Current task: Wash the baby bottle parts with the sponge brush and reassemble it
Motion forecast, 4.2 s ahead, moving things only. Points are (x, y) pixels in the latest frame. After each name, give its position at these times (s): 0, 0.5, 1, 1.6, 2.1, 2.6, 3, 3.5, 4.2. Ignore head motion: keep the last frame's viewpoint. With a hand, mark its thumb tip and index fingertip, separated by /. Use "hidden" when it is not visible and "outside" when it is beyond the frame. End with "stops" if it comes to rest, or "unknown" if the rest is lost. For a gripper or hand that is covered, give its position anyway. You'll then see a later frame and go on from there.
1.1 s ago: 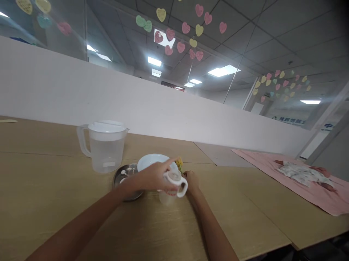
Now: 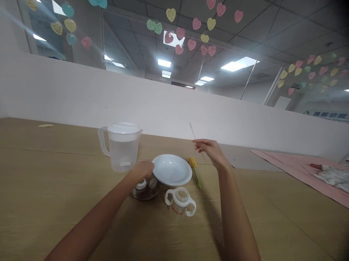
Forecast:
thin wire straw brush: (197, 141) (243, 127) (213, 133) (185, 138) (209, 142) (197, 143) stops
weighted bottle straw with round disc: (152, 183) (153, 182) (144, 167) (153, 145) (170, 150) (172, 153) stops
left hand: (147, 182)/(150, 178) (148, 185)/(152, 182) (144, 169)/(142, 171) (157, 141)/(156, 144) (172, 149)/(171, 154) (172, 152)/(173, 157) (173, 153)/(174, 157) stops
right hand: (198, 145)/(192, 142) (239, 133)/(242, 128) (199, 136)/(194, 148) (185, 140)/(183, 140) (219, 131)/(202, 147) (199, 134)/(192, 151) (196, 135)/(192, 152) (193, 136)/(190, 153) (193, 136)/(190, 153)

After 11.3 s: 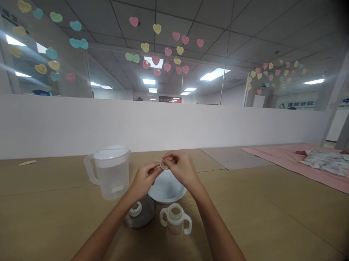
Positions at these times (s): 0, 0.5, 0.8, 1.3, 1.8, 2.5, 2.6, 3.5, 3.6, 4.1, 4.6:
thin wire straw brush: (165, 165) (165, 161) (166, 164) (256, 144) (176, 171) (163, 190) stops
weighted bottle straw with round disc: (163, 167) (165, 169) (165, 169) (165, 173) (164, 171) (164, 170) (163, 168) (168, 173) (173, 179) (170, 189) (165, 184)
left hand: (165, 168)/(165, 174) (166, 169)/(162, 179) (166, 169)/(163, 179) (166, 170)/(165, 180) (164, 169)/(157, 179) (162, 171)/(161, 177) (161, 170)/(161, 175) (155, 182)/(149, 193) (149, 196)/(147, 202) (141, 197)/(140, 198) (141, 199)/(139, 202)
right hand: (165, 161)/(162, 161) (181, 151)/(180, 141) (165, 159)/(165, 170) (282, 142)/(264, 143) (176, 161)/(175, 167) (163, 178)/(157, 175) (160, 178)/(156, 175) (171, 173)/(168, 173) (173, 175)/(169, 176) (176, 187)/(172, 187) (169, 183)/(164, 183)

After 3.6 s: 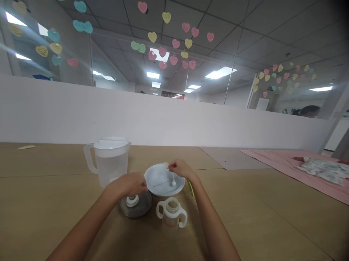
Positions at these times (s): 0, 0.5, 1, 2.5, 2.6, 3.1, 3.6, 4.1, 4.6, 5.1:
weighted bottle straw with round disc: (171, 173) (167, 184) (163, 178) (171, 181) (171, 182) (170, 202) stops
bottle nipple with white collar: (133, 200) (133, 200) (133, 200) (132, 199) (131, 199) (139, 183) (164, 163) (167, 159) (175, 166) (177, 168)
left hand: (147, 188)/(144, 193) (138, 188)/(137, 190) (138, 191)/(136, 193) (129, 197)/(130, 196) (129, 196)/(131, 195) (137, 180)/(140, 182) (160, 162)/(165, 158) (159, 161)/(161, 156) (165, 166)/(168, 162) (167, 167)/(168, 162)
right hand: (171, 170)/(167, 170) (173, 182)/(169, 181) (166, 177)/(162, 177) (173, 182)/(169, 181) (173, 183)/(169, 182) (176, 193)/(167, 189) (157, 173)/(154, 157) (158, 168)/(156, 148) (168, 179)/(161, 164) (174, 185)/(161, 163)

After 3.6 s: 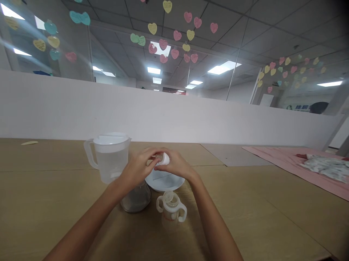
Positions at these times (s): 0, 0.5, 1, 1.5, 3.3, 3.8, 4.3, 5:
bottle nipple with white collar: (163, 159) (166, 154) (174, 161) (176, 164) (171, 153) (169, 155) (178, 155) (168, 189)
left hand: (159, 158)/(165, 153) (158, 156)/(161, 151) (165, 161)/(167, 157) (167, 163)/(168, 157) unknown
right hand: (156, 168)/(153, 153) (157, 163)/(155, 144) (167, 175)/(161, 159) (173, 180)/(160, 159) (164, 161)/(163, 151) (163, 163)/(162, 152) (168, 159)/(173, 163) (171, 195)/(165, 185)

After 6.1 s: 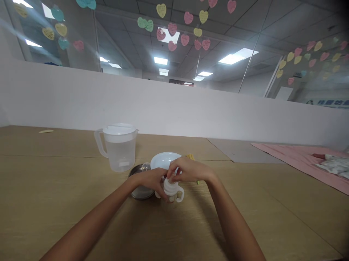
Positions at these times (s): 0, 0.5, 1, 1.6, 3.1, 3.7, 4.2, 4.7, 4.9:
clear bottle cap: (145, 168) (145, 168) (145, 168) (145, 168) (171, 176) stops
left hand: (167, 202)/(172, 187) (166, 202)/(174, 184) (165, 204)/(170, 188) (166, 200)/(179, 168) (169, 178)/(175, 172) (167, 180)/(178, 175) stops
right hand: (174, 180)/(168, 183) (173, 182)/(170, 180) (165, 175)/(170, 178) (174, 189)/(174, 179) (166, 190)/(176, 170) (169, 185)/(173, 176) (168, 185)/(173, 179) stops

